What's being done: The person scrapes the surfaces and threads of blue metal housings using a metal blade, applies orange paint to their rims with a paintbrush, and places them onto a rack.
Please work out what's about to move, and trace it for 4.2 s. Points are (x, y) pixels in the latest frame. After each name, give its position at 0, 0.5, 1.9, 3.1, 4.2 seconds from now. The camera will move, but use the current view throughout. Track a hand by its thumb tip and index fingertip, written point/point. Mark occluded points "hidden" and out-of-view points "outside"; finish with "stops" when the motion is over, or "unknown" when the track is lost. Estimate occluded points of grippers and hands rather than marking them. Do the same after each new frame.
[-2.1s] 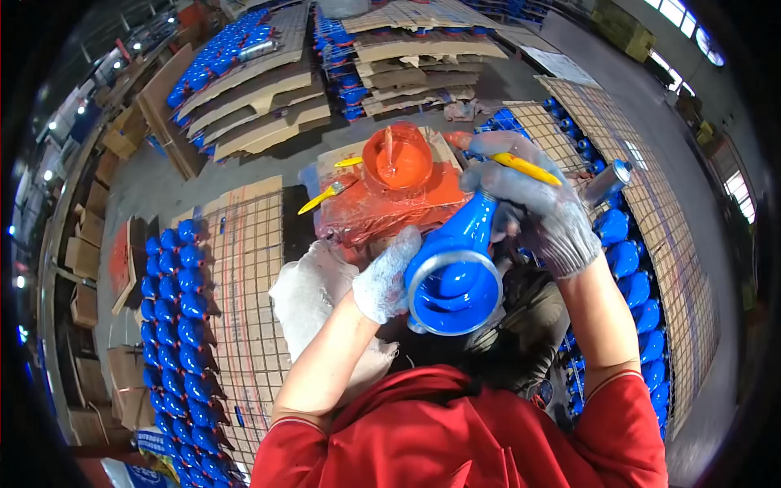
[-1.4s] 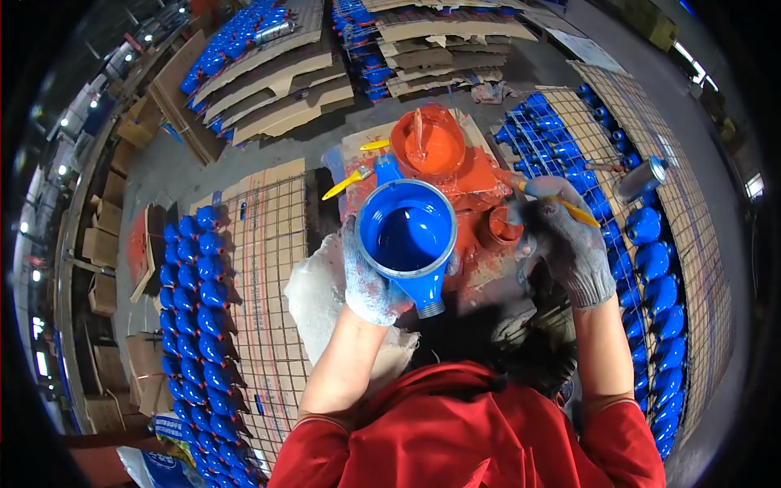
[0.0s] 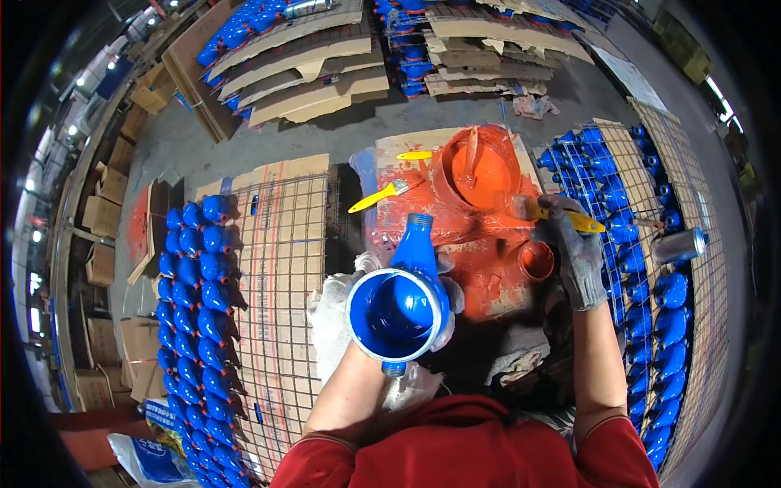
blue metal housing: (400, 303) (389, 310) (321, 308) (568, 375) (587, 362)
yellow-handled paintbrush: (559, 216) (551, 216) (414, 254) (414, 236) (414, 236)
left hand: (385, 265)/(443, 263) (366, 271)/(403, 260) (303, 285)/(349, 264) (574, 355)/(599, 383) (588, 360)/(621, 318)
right hand: (550, 211)/(546, 202) (547, 213)/(541, 203) (420, 258)/(407, 236) (622, 354)/(609, 320) (600, 350)/(598, 341)

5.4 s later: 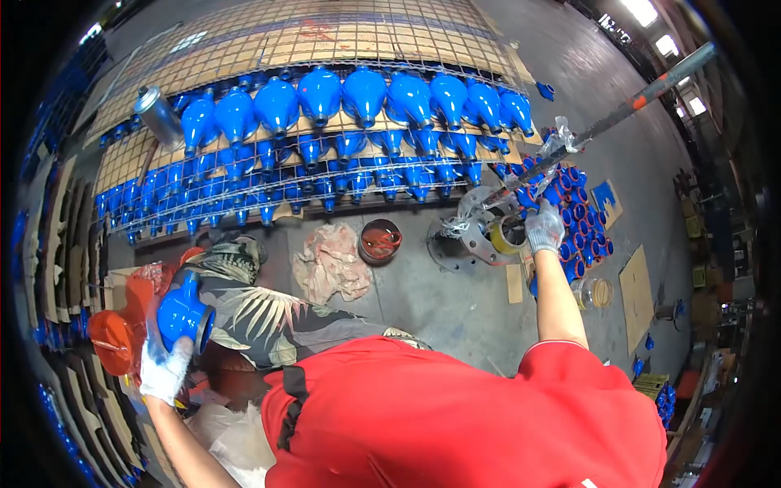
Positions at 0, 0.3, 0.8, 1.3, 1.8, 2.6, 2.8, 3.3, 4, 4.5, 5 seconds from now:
blue metal housing: (184, 317) (185, 320) (186, 323) (203, 392) (159, 372) (166, 340) (168, 342) (179, 330) (184, 332) stops
long thin metal blade: hidden hidden hidden (321, 334) (240, 306) (167, 273) (168, 259) (171, 284) (184, 287) (166, 290) (175, 289)
left hand: (192, 344)/(152, 296) (176, 322)/(159, 304) (171, 317)/(171, 299) (144, 413)/(197, 324) (120, 380)/(144, 325) (139, 360)/(155, 325) (149, 356)/(160, 327) (177, 334)/(170, 321) (176, 333)/(173, 323) stops
right hand: (533, 209)/(536, 204) (529, 204)/(531, 202) (587, 188)/(592, 190) (336, 234)/(356, 233) (116, 306)/(110, 283) (178, 263)/(184, 303) (190, 277)/(195, 281) (207, 286)/(181, 274) (220, 288)/(193, 279) (190, 286)/(169, 279) (207, 285)/(177, 278)

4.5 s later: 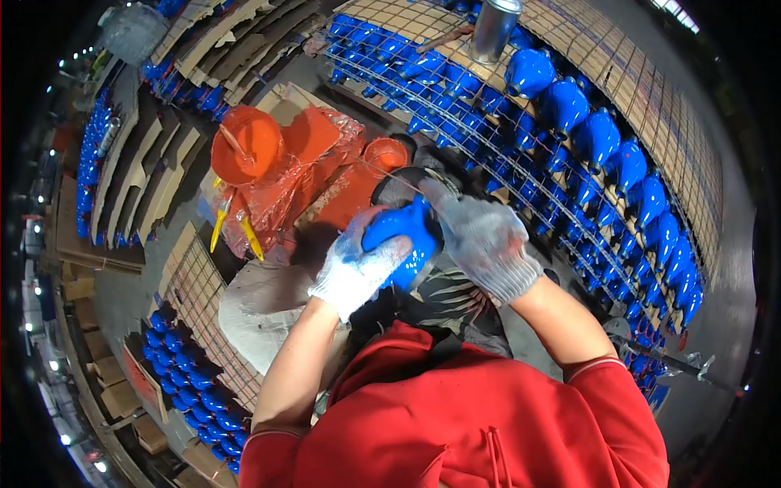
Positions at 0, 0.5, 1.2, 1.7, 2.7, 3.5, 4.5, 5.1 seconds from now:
long thin metal blade: (417, 190) (428, 199) (479, 204) (455, 208) (443, 197) (462, 207) (461, 210) (462, 213)
left hand: (410, 241)/(385, 210) (408, 245)/(387, 215) (413, 248)/(388, 215) (413, 247)/(388, 214) (407, 243)/(386, 212) (423, 255)/(391, 215) (418, 245)/(394, 211) (412, 241)/(393, 211)
right hand: (452, 216)/(434, 187) (468, 232)/(445, 195) (504, 247)/(489, 211) (489, 246)/(474, 211) (486, 228)/(464, 200) (498, 246)/(486, 212) (498, 250)/(483, 214) (494, 252)/(481, 216)

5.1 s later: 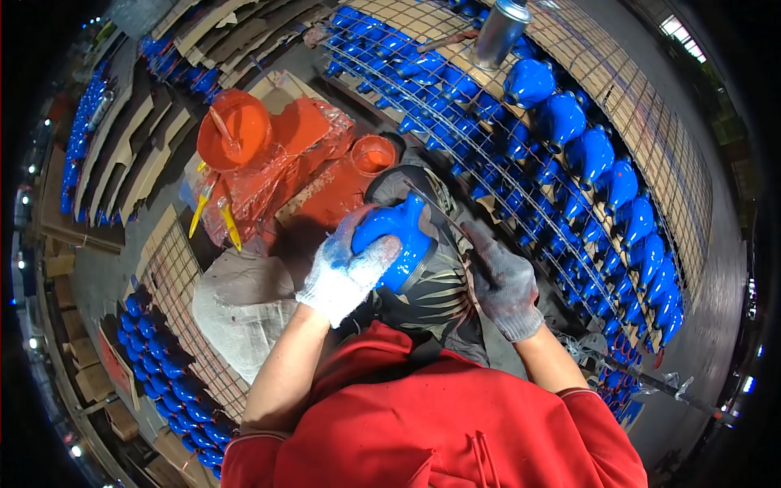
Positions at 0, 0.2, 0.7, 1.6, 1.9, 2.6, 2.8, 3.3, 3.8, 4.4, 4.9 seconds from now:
blue metal housing: (393, 240) (397, 243) (399, 244) (393, 297) (407, 290) (467, 276) (459, 281) (396, 265) (383, 249) (384, 244) (392, 245)
long thin metal blade: (448, 218) (434, 206) (419, 192) (457, 175) (474, 176) (518, 141) (511, 149) (494, 172) (441, 162) (445, 205) (439, 213)
left hand: (395, 243)/(377, 210) (401, 249)/(380, 210) (407, 255)/(377, 213) (389, 261)/(426, 254) (357, 250)/(438, 273) (354, 266)/(434, 245) (358, 266)/(433, 243) (320, 246)/(395, 217) (384, 274)/(356, 252) (374, 245)/(363, 244) (399, 254)/(380, 250)
right hand: (478, 260)/(468, 222) (470, 245)/(457, 208) (465, 233)/(447, 202) (449, 277)/(420, 204) (459, 235)/(435, 192) (487, 209)/(477, 182) (498, 208)/(480, 179) (464, 206)/(455, 189) (413, 212)/(415, 193) (465, 242)/(461, 232) (475, 249)/(473, 234)

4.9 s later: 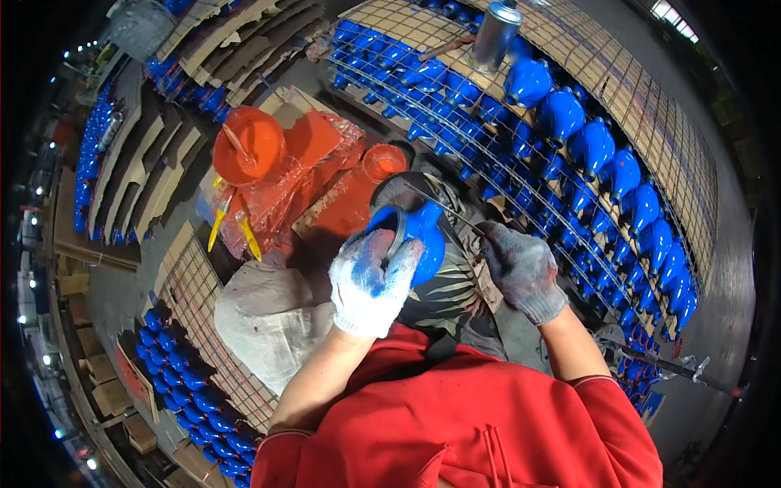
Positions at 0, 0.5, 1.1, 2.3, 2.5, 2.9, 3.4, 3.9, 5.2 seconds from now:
blue metal housing: (409, 244) (417, 241) (410, 239) (386, 246) (388, 248) (383, 246) (374, 244) (373, 243) (377, 249)
long thin metal blade: (451, 212) (431, 202) (456, 217) (418, 203) (407, 196) (424, 195) (416, 201) (412, 201) (443, 215)
left hand: (416, 252)/(398, 249) (446, 256)/(418, 265) (436, 249)/(415, 263) (369, 213)/(368, 233) (374, 216)/(373, 233) (355, 207)/(364, 218) (347, 202)/(358, 209) (343, 207)/(352, 217) (351, 205)/(363, 215)
right hand: (487, 244)/(485, 230) (473, 237)/(466, 224) (463, 246)/(469, 236) (447, 225)/(453, 224) (436, 218)/(443, 217) (450, 223)/(453, 220) (444, 227)/(447, 225) (447, 228)/(452, 229) (477, 248)/(478, 246)

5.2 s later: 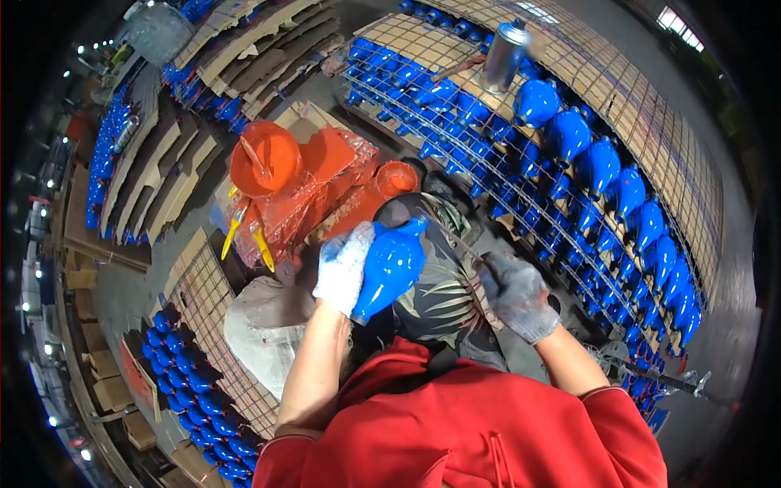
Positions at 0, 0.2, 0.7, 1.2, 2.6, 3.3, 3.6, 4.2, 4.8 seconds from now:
blue metal housing: (388, 265) (381, 269) (389, 285) (394, 280) (398, 274) (401, 283) (404, 283) (403, 280) (401, 277)
long thin metal blade: (451, 234) (461, 221) (449, 237) (436, 234) (436, 231) (444, 243) (459, 228) (440, 229) (435, 227)
left hand: (364, 222)/(375, 232) (346, 228)/(368, 230) (347, 241)/(379, 241) (356, 239)/(384, 244) (365, 236)/(389, 242) (368, 248)/(386, 248) (360, 247)/(384, 244) (364, 244)/(388, 243) (359, 240)/(386, 242)
right hand: (483, 266)/(485, 265) (487, 261)/(488, 259) (479, 273)/(475, 272) (467, 266)/(469, 263) (463, 255)/(467, 255) (477, 264)/(483, 266) (491, 263)/(489, 259) (472, 262)/(474, 259) (468, 254)/(470, 254)

